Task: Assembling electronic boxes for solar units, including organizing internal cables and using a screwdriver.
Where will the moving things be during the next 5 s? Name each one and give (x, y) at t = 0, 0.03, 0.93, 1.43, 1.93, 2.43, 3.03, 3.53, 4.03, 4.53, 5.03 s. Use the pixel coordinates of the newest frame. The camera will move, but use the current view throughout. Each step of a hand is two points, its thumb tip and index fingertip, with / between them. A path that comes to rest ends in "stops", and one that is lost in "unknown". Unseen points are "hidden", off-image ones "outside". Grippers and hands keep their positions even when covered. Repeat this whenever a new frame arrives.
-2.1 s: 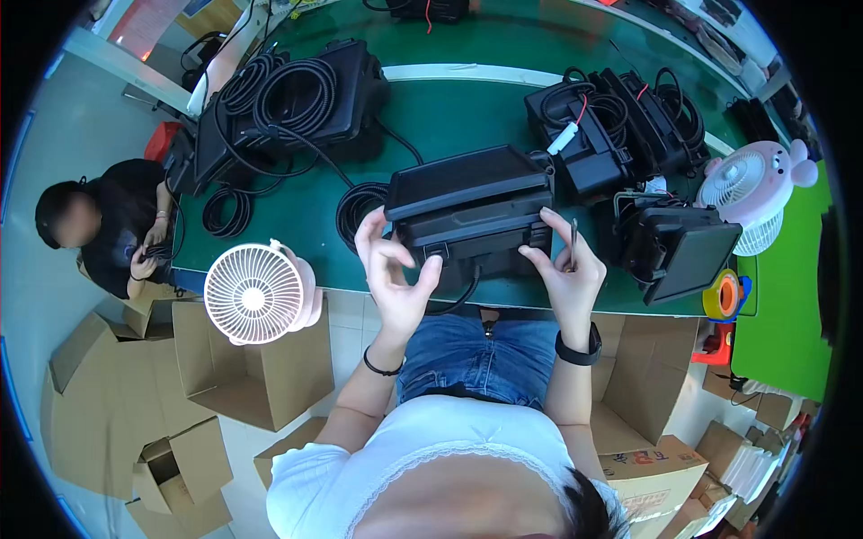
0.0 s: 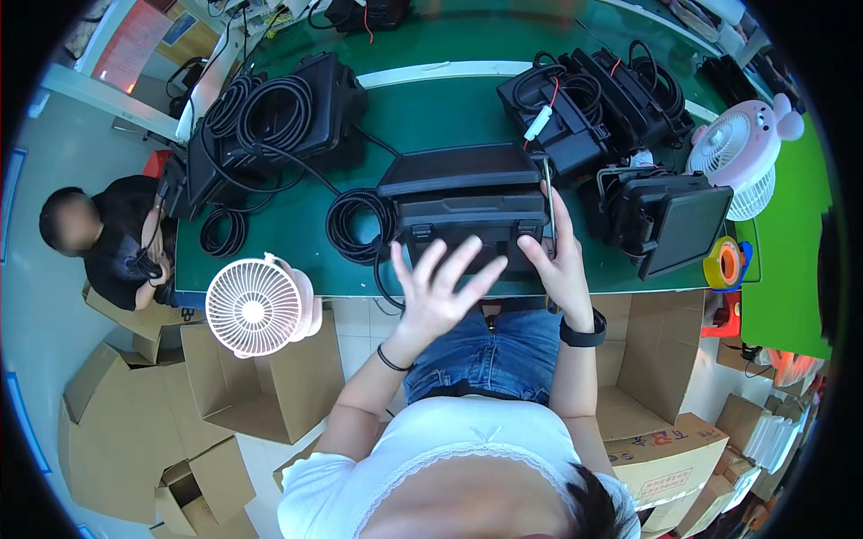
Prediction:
screwdriver with yellow handle: (552, 229) (551, 230) (540, 265) (524, 264) (525, 263) (516, 277) (508, 275) (595, 253) (594, 251) (581, 235) (535, 246)
black solar box with cable: (468, 209) (468, 210) (470, 191) (471, 191) (469, 189) (467, 190) (474, 188) (486, 241) (482, 248) (473, 236) (370, 119)
left hand: (486, 276)/(490, 268) (485, 267)/(490, 254) (444, 178)/(436, 162) (434, 174)/(433, 162) (435, 179)/(436, 173) (431, 178)/(433, 172) (443, 192)/(447, 181) (489, 279)/(499, 271) (474, 308)/(394, 230) (453, 288)/(402, 240) (412, 165)/(344, 144)
right hand: (519, 234)/(546, 181) (520, 235)/(546, 182) (538, 257)/(542, 256) (519, 260)/(524, 258) (520, 259)/(522, 260) (508, 275)/(517, 274) (513, 278)/(513, 278) (581, 242)/(589, 210) (572, 231)/(568, 217) (572, 216)/(565, 199) (521, 238)/(519, 219)

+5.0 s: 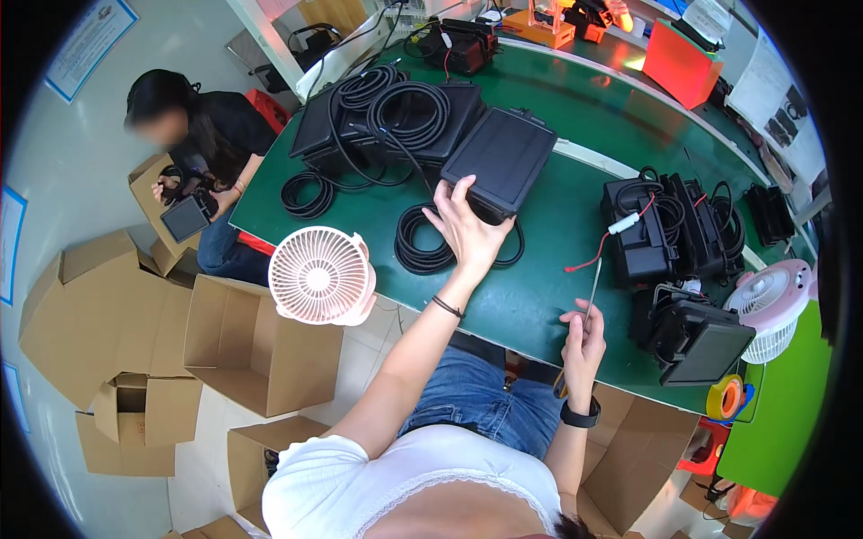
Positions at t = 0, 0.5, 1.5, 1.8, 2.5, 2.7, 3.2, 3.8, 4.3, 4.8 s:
screwdriver with yellow handle: (584, 327) (584, 328) (562, 309) (572, 309) (571, 299) (572, 297) (592, 320) (583, 350) (587, 335) (579, 357)
black solar box with cable: (498, 162) (459, 143) (451, 133) stops
black solar box with cable: (458, 46) (458, 46) (436, 37) (442, 49) (447, 60) (474, 47) (565, 56) (531, 245) (545, 260) (556, 276)
left hand: (510, 216)/(467, 173) (480, 191)/(428, 158) (471, 33)/(458, 29) (445, 57)/(451, 38) (435, 66)/(460, 38) (466, 57)/(476, 13) (561, 100)/(534, 23) (525, 323)/(510, 282) (526, 311)/(544, 298) (548, 293)/(578, 268)
right hand: (575, 316)/(579, 300) (573, 318)/(577, 303) (564, 299)/(555, 284) (568, 306)/(561, 290) (569, 295)/(562, 280) (567, 289)/(561, 271) (589, 320)/(577, 294) (547, 352)/(582, 309) (541, 335)/(598, 301) (569, 337)/(603, 290)

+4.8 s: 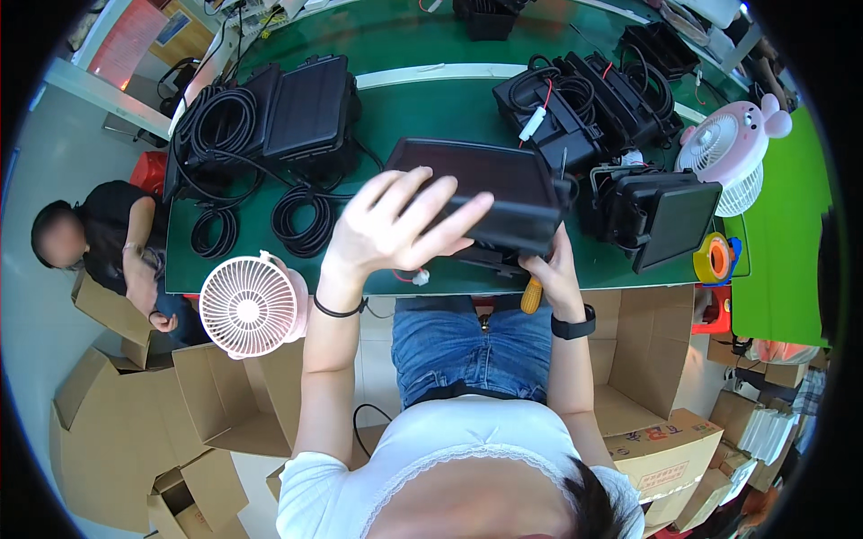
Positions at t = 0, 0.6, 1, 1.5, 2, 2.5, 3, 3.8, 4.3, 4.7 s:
screwdriver with yellow handle: (538, 276) (544, 253) (555, 250) (547, 267) (543, 260) (543, 267) (549, 264) (552, 264) (557, 255) (557, 253)
black solar box with cable: (479, 205) (460, 205) (463, 202) (460, 201) (470, 199) (462, 202) stops
black solar box with cable: (488, 16) (488, 16) (488, 16) (488, 16) (488, 16) (437, 11) (496, 8) (483, 12) (476, 40) (450, 62)
left hand: (467, 230)/(485, 192) (438, 115)/(427, 105) (432, 122)/(420, 125) (470, 57)/(466, 31) (430, 46)/(429, 17) (416, 32)/(408, 31) (446, 44)/(454, 13) (457, 27)/(465, 16) (445, 48)/(448, 42) (449, 93)/(453, 78)
right hand: (519, 260)/(536, 199) (529, 255)/(537, 203) (524, 257)/(537, 218) (524, 270)/(523, 233) (518, 265)/(512, 238) (522, 263)/(512, 242) (527, 266)/(520, 247) (529, 269)/(521, 256) (533, 258)/(530, 232) (544, 245)/(540, 217)

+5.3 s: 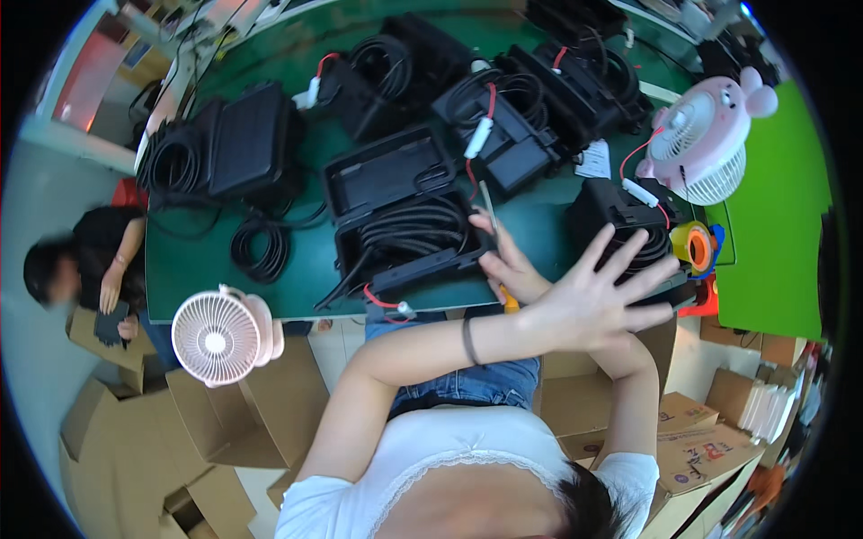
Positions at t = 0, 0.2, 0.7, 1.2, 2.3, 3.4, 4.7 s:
screwdriver with yellow handle: (498, 249) (484, 243) (488, 237) (503, 258) (521, 280) (523, 280) (527, 222)
black solar box with cable: (402, 216) (397, 217) (397, 213) (399, 212) (413, 224) (409, 227) (408, 243)
black solar box with cable: (631, 243) (627, 245) (615, 218) (606, 221) stops
left hand: (621, 347)/(660, 312) (605, 326)/(641, 288) (584, 290)/(611, 263) (390, 258)/(380, 207) (380, 327)/(416, 328) (389, 292)/(398, 249) (409, 326)/(403, 315)
right hand: (481, 254)/(472, 214) (472, 258)/(460, 213) (473, 260)/(468, 219) (481, 245)/(475, 226) (498, 268)/(500, 258) (483, 274)/(492, 258) (481, 241)/(477, 169)

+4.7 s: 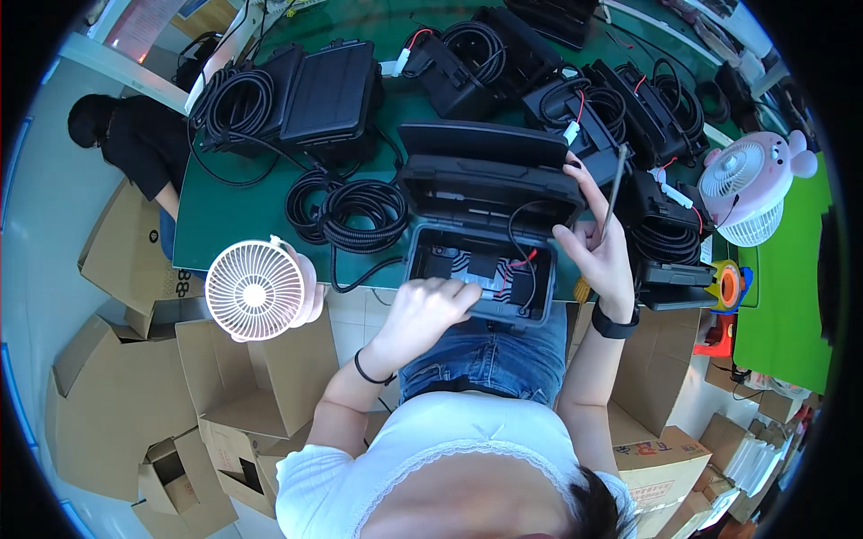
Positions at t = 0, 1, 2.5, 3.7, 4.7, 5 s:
screwdriver with yellow handle: (603, 229) (567, 231) (584, 257) (551, 278) (524, 290) (534, 297)
black solar box with cable: (485, 226) (479, 217) (480, 219) (480, 211) (474, 214) (474, 206)
left hand: (464, 310)/(464, 297) (443, 263)/(420, 249) (436, 231)/(400, 176) (488, 218)/(481, 178) (457, 255)/(430, 223) (458, 245)/(425, 217)
right hand: (557, 238)/(567, 170) (516, 270)/(555, 189) (533, 241)/(542, 232) (553, 278)/(558, 272) (526, 289)/(524, 282) (535, 297)/(535, 288)

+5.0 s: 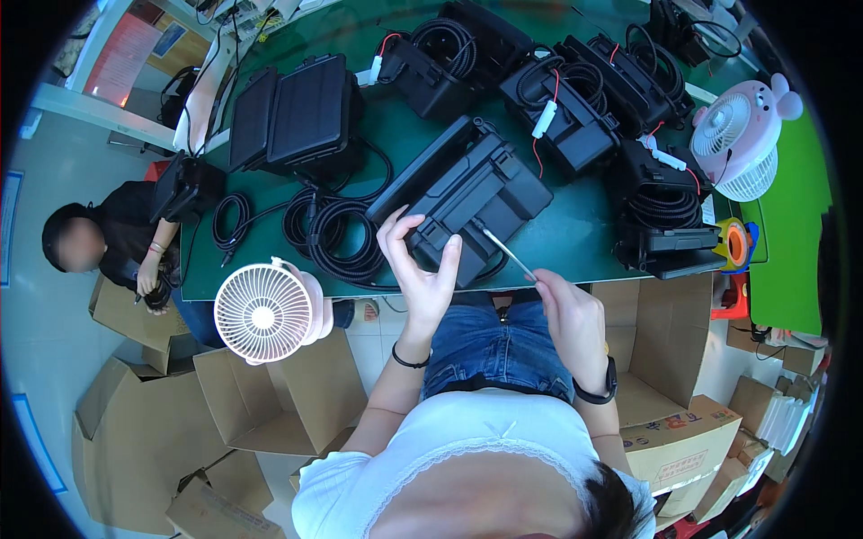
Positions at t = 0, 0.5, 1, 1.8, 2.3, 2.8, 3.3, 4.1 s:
screwdriver with yellow handle: (539, 283) (530, 282) (554, 288) (575, 225) (584, 225) (584, 220) (579, 220) (577, 215)
black solar box with cable: (314, 116) (314, 116) (314, 116) (314, 116) (314, 116) (309, 108) (255, 124) (219, 142)
black solar box with cable: (465, 199) (463, 199) (442, 211) (475, 247) (494, 233) (485, 240) stops
black solar box with cable: (252, 121) (252, 121) (252, 121) (252, 121) (252, 121) (246, 129) (207, 146) (179, 164)
left hand: (456, 241)/(418, 218) (456, 240)/(419, 218) (452, 271)/(424, 261) (449, 316)/(445, 301) (380, 124)/(339, 83) (340, 102)/(296, 77) (275, 125)/(234, 111) (233, 147)/(203, 126)
right hand: (540, 283)/(539, 273) (523, 279)/(524, 266) (550, 298)/(540, 291) (557, 213)/(558, 210) (570, 211)/(571, 207) (566, 212)/(567, 209) stops

